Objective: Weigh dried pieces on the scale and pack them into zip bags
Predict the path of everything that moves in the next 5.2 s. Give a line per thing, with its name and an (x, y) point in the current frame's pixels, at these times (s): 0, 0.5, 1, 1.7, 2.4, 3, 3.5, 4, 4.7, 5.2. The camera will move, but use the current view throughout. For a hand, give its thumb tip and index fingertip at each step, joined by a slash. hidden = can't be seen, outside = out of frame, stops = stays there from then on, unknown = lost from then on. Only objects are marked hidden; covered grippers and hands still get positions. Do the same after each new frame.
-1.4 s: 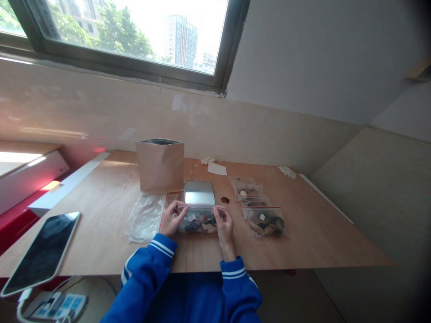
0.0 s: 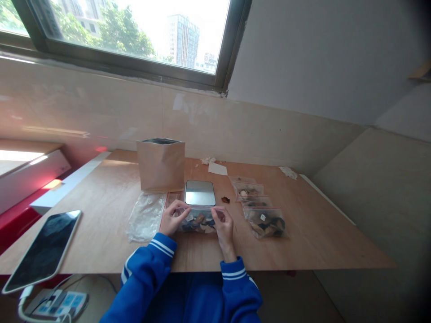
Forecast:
filled clear zip bag: (199, 220) (199, 222) (199, 222) (199, 224) (200, 223) (200, 222) (226, 199) (228, 184) stops
dark dried piece: (226, 200) (226, 200) (226, 200) (226, 200) (226, 200) (226, 200) (226, 200) (226, 200) (221, 195) (204, 191)
left hand: (190, 208)/(189, 209) (193, 211)/(192, 212) (196, 213)/(196, 214) (198, 215)/(198, 214) (197, 214)/(197, 216) (181, 201)/(193, 219) (173, 198)/(192, 211) (175, 199)/(192, 213) (177, 199)/(185, 213) (178, 199)/(185, 213)
right hand: (213, 209)/(211, 210) (208, 212)/(207, 214) (204, 215)/(204, 216) (201, 215)/(200, 214) (204, 213)/(202, 218) (223, 207)/(204, 216) (253, 189)/(233, 199) (240, 165)/(237, 174) (224, 196)/(217, 194) (212, 191)/(209, 182)

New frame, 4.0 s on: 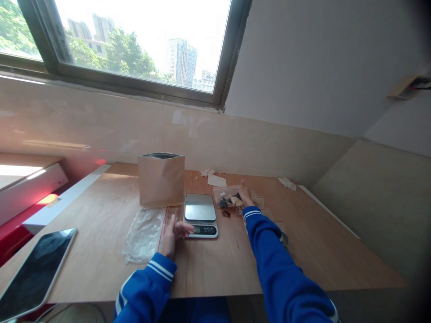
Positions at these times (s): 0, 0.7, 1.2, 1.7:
dark dried piece: (226, 214) (222, 210) (204, 205) (205, 206)
left hand: (175, 214)/(192, 230) (177, 215)/(185, 229) (179, 215)/(186, 230) (176, 207)/(182, 208)
right hand: (240, 178)/(237, 186) (225, 210)/(217, 208) (212, 205)/(210, 196) (226, 210)/(225, 203)

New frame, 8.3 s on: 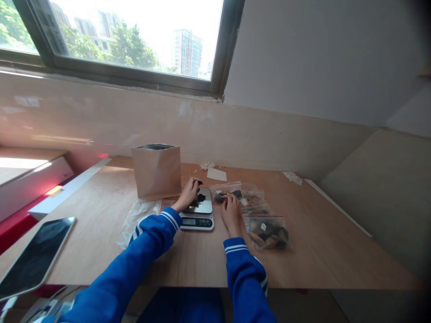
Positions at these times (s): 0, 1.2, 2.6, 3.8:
handful of dark and tan dried pieces: (197, 185) (200, 202) (193, 204) (188, 203)
left hand: (198, 182)/(200, 182) (203, 199)/(207, 198) (188, 207)/(194, 199) (148, 148)/(146, 147)
right hand: (226, 202)/(222, 198) (226, 202)/(223, 198) (226, 202)/(222, 198) (183, 243)/(177, 238)

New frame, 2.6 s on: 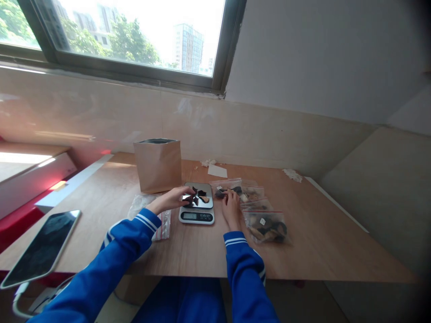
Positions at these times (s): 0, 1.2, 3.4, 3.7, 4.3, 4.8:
brown kraft paper pouch: (158, 166) (160, 166) (161, 197) (161, 195) (163, 190) (158, 177)
left hand: (190, 202)/(195, 195) (150, 144)/(148, 143) (152, 219)/(154, 216) (152, 213)/(154, 211) (154, 193)/(155, 191) (148, 163)/(148, 162)
right hand: (227, 198)/(223, 194) (185, 236)/(179, 231) unknown

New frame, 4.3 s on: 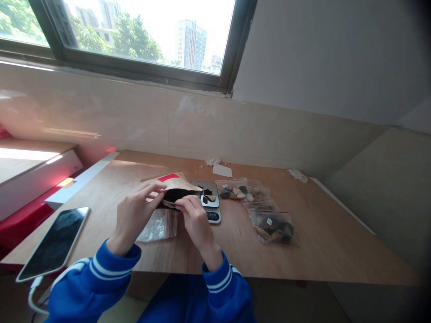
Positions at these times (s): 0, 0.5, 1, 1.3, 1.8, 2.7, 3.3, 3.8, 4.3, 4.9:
brown kraft paper pouch: (171, 188) (165, 175) (164, 175) (164, 175) (166, 175) (171, 180) (169, 187) stops
tan dried piece: hidden (221, 177) (216, 177) (219, 179) (211, 191) stops
left hand: (163, 192)/(164, 190) (158, 162)/(157, 160) (153, 160)/(152, 157) (154, 161)/(154, 159) (156, 163)/(155, 161) (162, 173)/(161, 170) (161, 197)/(161, 193) (161, 199)/(161, 195) (155, 186)/(155, 183) (157, 180)/(156, 177)
right hand: (181, 205)/(173, 205) (219, 186)/(219, 184) (216, 182)/(216, 183) (220, 183)/(220, 184) (218, 191)/(219, 194) (212, 187)/(204, 186) (159, 196)/(155, 194) (159, 196)/(155, 193) (182, 205)/(174, 201) (219, 204)/(211, 200)

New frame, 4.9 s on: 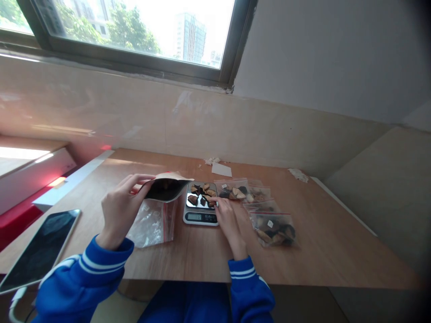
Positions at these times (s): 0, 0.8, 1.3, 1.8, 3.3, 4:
brown kraft paper pouch: (166, 188) (164, 192) (164, 192) (164, 192) (152, 165) (152, 165)
left hand: (152, 182)/(151, 179) (159, 214)/(163, 208) (161, 214)/(165, 209) (161, 212)/(164, 207) (141, 187)/(139, 185) (165, 219)/(163, 226)

